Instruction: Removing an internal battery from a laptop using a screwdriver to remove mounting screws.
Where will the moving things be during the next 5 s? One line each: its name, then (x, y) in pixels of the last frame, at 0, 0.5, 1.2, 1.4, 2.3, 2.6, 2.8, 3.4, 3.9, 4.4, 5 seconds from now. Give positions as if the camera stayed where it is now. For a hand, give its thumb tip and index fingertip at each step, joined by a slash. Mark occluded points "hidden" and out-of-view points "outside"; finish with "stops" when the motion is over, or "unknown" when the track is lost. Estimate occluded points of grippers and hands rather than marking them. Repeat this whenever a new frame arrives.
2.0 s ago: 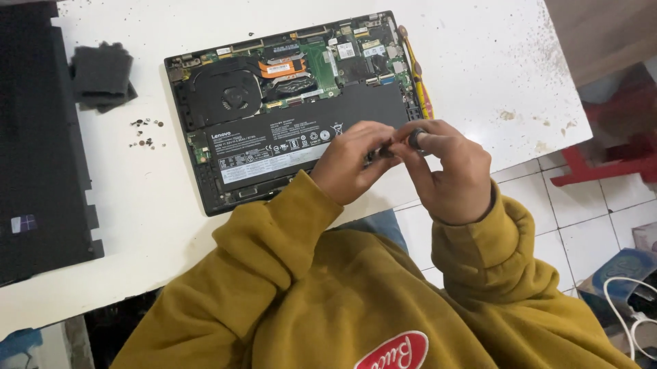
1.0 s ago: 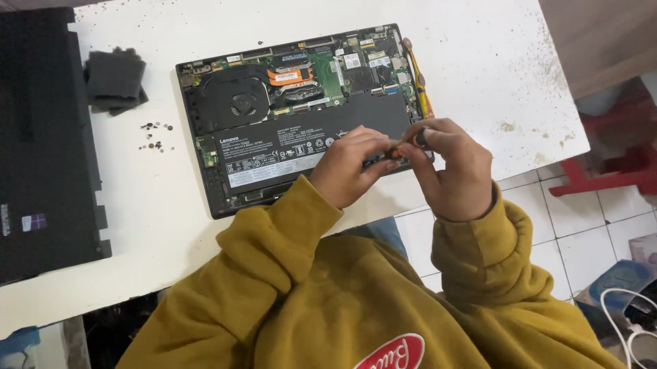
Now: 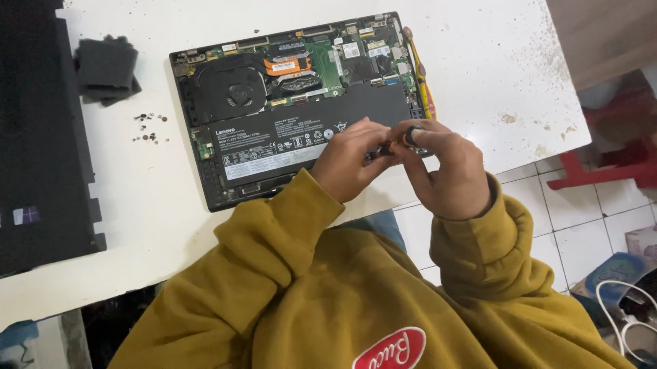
orange and black screwdriver: (404, 140) (409, 140) (407, 143) (408, 142) (446, 136) (453, 139) (453, 138) (443, 136) (446, 126) (446, 133) (449, 135)
left hand: (402, 159)/(395, 145) (396, 160)/(387, 147) (401, 158)/(386, 151) (398, 159)/(389, 147) (388, 148)/(390, 118) (381, 152)/(394, 144) (381, 153)/(391, 148) (402, 154)/(410, 131) (440, 144)/(424, 137) (438, 153)/(437, 129) (431, 149)/(433, 120)
right hand: (391, 144)/(412, 136) (399, 140)/(421, 133) (396, 144)/(415, 139) (395, 145)/(416, 137) (456, 129)/(501, 132) (459, 133)/(498, 132) (460, 131)/(498, 132) (443, 140)/(477, 126) (434, 125)/(459, 124) (445, 129)/(471, 124) (452, 130)/(478, 127)

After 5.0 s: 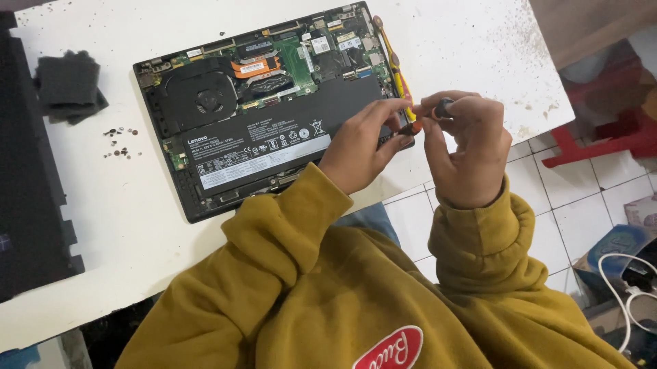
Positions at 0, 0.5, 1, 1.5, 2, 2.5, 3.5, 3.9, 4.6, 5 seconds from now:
orange and black screwdriver: (421, 123) (422, 121) (420, 123) (420, 123) (421, 120) (421, 118) (427, 115) (400, 118) (389, 121) (386, 117)
left hand: (409, 138)/(408, 108) (395, 134)/(402, 118) (386, 136)/(394, 122) (377, 138)/(386, 124) (367, 147)/(377, 133) (362, 149)/(374, 137) (361, 146)/(359, 143) (340, 139)/(340, 132) (337, 141)/(342, 135) (323, 139)/(332, 132)
right hand: (424, 117)/(448, 112) (429, 108)/(458, 106) (426, 111)/(458, 104) (425, 111)/(461, 107) (435, 111)/(459, 104) (415, 115)/(456, 107) (448, 93)/(495, 99) (416, 100)/(461, 100) (397, 103)/(446, 101) (390, 90)/(442, 81)

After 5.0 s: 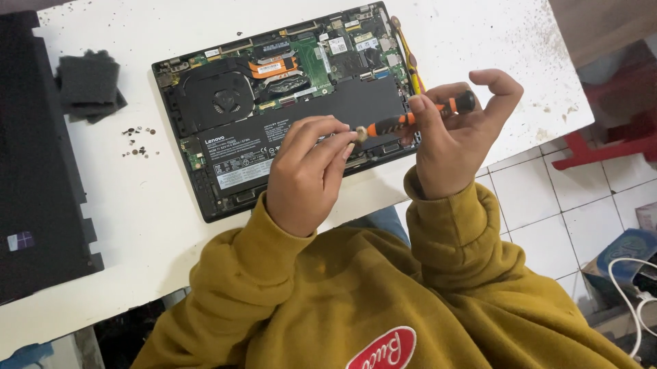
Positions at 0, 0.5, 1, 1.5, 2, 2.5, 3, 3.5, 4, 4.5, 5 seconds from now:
orange and black screwdriver: (409, 120) (405, 124) (421, 121) (476, 118) (387, 76) (357, 84) (343, 77) (336, 77) (378, 48) (405, 80) (455, 87)
left hand: (345, 141)/(354, 135) (348, 137)/(349, 133) (331, 147)/(332, 135) (323, 171)/(299, 134) (321, 171)/(287, 128) (331, 185)/(300, 136) (332, 184)/(296, 135) (332, 183)/(295, 135) (331, 183)/(294, 136) stops
right hand: (414, 92)/(469, 85) (416, 97)/(453, 89) (433, 94)/(465, 97) (491, 72)/(522, 72) (378, 83)/(377, 71) (367, 89)/(347, 77) (363, 82)/(335, 73) (362, 83)/(336, 75) (365, 46)/(361, 29) (408, 82)/(398, 78) (437, 54)/(438, 39)

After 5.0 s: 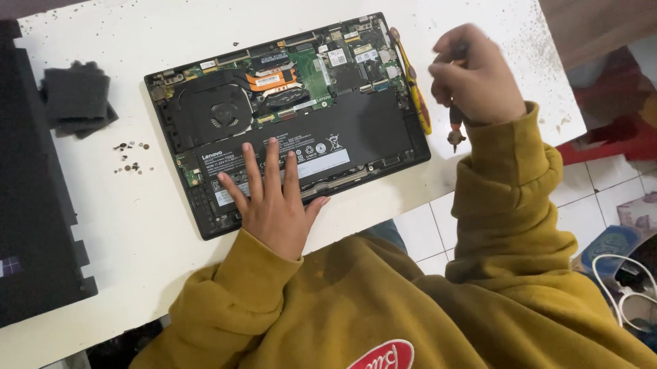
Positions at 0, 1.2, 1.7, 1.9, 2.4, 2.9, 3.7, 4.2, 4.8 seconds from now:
orange and black screwdriver: (456, 103) (444, 89) (438, 89) (442, 94) (435, 92) (434, 91) (431, 84) (430, 79) (430, 75)
left hand: (329, 198)/(291, 155) (328, 199)/(293, 155) (328, 198)/(292, 156) (328, 198)/(293, 156) (328, 199)/(294, 156) (327, 199)/(294, 155) (413, 104)/(410, 61) (425, 94)/(411, 95) (425, 105)/(416, 102)
right hand: (437, 69)/(439, 55) (473, 56)/(477, 57) (447, 76)/(449, 49) (451, 88)/(442, 80) (442, 79)/(439, 70) (442, 81)/(437, 83) (429, 59)/(428, 40) (428, 71)/(430, 71) (422, 74)/(431, 66)

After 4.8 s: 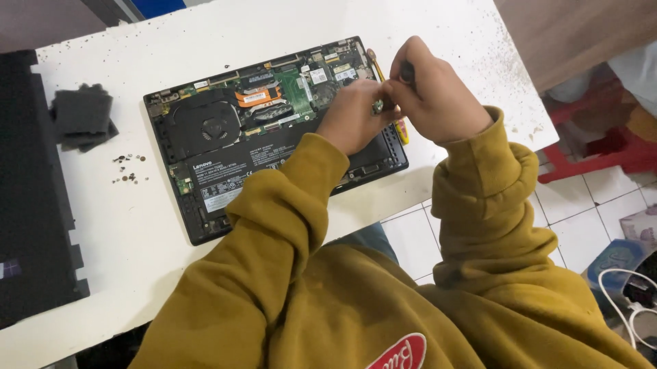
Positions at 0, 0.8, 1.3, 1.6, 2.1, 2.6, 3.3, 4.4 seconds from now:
orange and black screwdriver: (398, 83) (408, 80) (403, 89) (402, 89) (407, 84) (406, 87) (407, 94) (417, 97)
left hand: (401, 112)/(393, 110) (405, 107)/(401, 100) (403, 106)/(395, 98) (403, 106)/(402, 93) (398, 103)/(401, 91) (395, 105)/(398, 94) (384, 128)/(391, 107) (319, 152)/(328, 134)
right hand: (391, 82)/(398, 75) (395, 76)/(400, 62) (410, 69)/(400, 45) (407, 69)/(402, 42) (404, 78)/(409, 44) (414, 79)/(415, 40) (414, 84)/(430, 52) (421, 94)/(462, 40)

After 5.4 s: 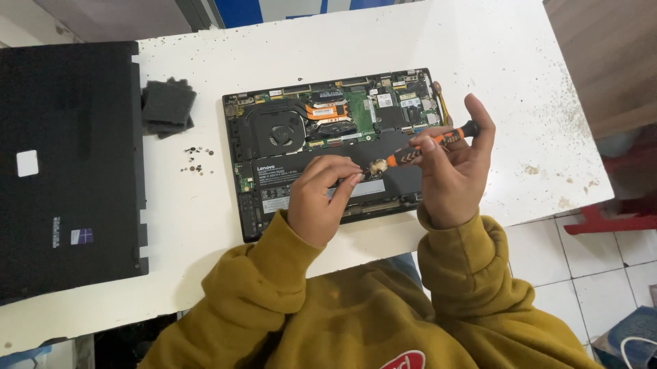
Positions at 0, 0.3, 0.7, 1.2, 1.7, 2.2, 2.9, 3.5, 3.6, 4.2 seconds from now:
orange and black screwdriver: (421, 151) (408, 157) (418, 150) (470, 91) (460, 100) (459, 126) (458, 116) (457, 134) stops
yellow toothbrush: (447, 117) (447, 117) (447, 117) (447, 117) (447, 117) (470, 110) (479, 101) (476, 113) stops
left hand: (358, 175)/(360, 172) (357, 172)/(360, 167) (340, 172)/(344, 154) (320, 201)/(315, 184) (327, 212)/(318, 192) (327, 214)/(318, 193) (329, 215)/(319, 196) (334, 228)/(327, 205) (333, 227)/(327, 205) (329, 224)/(324, 197)
right hand: (430, 142)/(474, 103) (412, 151)/(456, 109) (422, 141)/(473, 98) (475, 71)/(495, 35) (450, 108)/(459, 87) (452, 130)/(461, 112) (452, 126)/(465, 102) (401, 133)/(385, 130) (399, 130)/(388, 124) (392, 119)/(390, 125)

